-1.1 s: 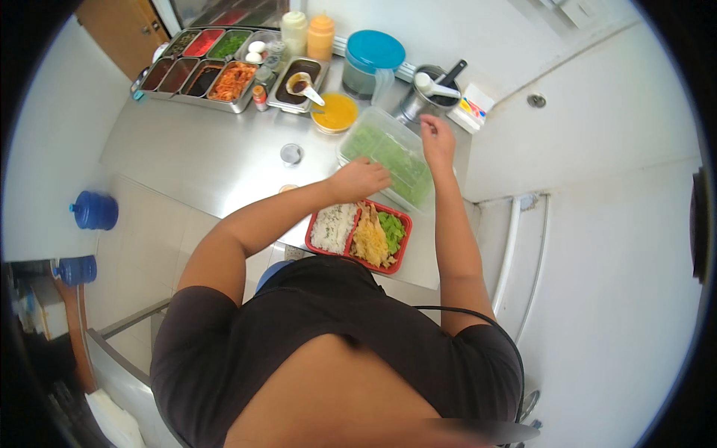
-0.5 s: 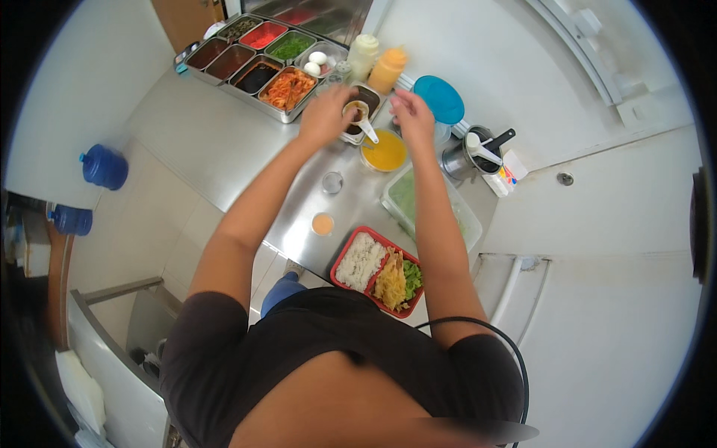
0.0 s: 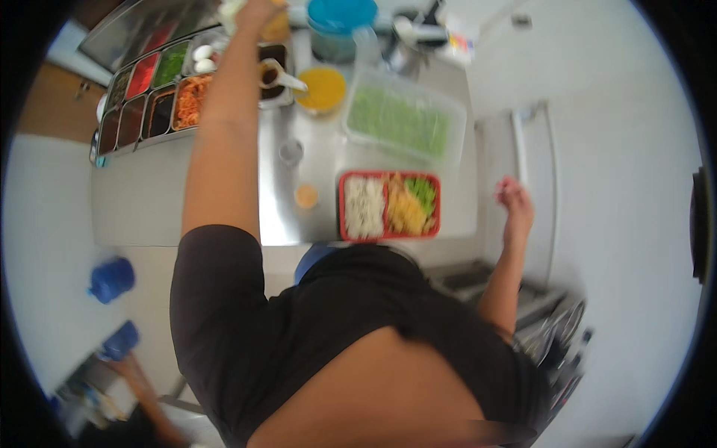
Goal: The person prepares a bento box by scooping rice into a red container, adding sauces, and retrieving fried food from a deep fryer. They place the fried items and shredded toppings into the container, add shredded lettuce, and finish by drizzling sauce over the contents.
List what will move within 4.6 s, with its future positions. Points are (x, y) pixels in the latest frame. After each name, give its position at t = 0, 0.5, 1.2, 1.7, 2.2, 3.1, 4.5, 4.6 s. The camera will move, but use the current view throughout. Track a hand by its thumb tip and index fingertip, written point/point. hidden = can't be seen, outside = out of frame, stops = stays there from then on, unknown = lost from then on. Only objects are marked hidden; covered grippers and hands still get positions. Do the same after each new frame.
orange squeeze bottle: (274, 22) (364, 77) (504, 217) (478, 203) (467, 177) (275, 5) (267, 30) (267, 30)
glass shaker of green seasoning: (226, 79) (226, 79) (226, 79) (226, 79) (226, 79) (226, 79) (221, 75) (233, 64)
right hand: (507, 184)/(503, 177) (444, 172)/(433, 162) (524, 234)/(517, 212) (500, 216)/(491, 201) (500, 192)/(470, 169) (500, 234)/(491, 217) (481, 197)/(469, 184) (480, 198)/(467, 185)

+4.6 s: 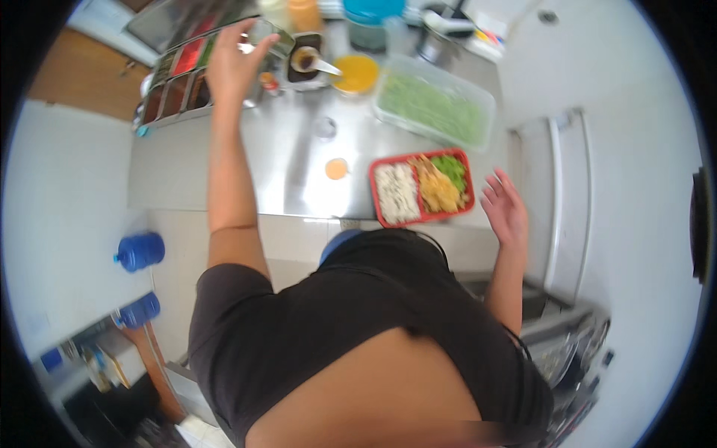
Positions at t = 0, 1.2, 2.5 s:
glass shaker of green seasoning: (271, 38) (492, 168) (496, 174)
left hand: (276, 38)/(253, 23) (383, 161)/(379, 158) (381, 160)/(377, 157)
right hand: (507, 182)/(496, 170) (496, 162)/(507, 157) (509, 165)/(523, 163)

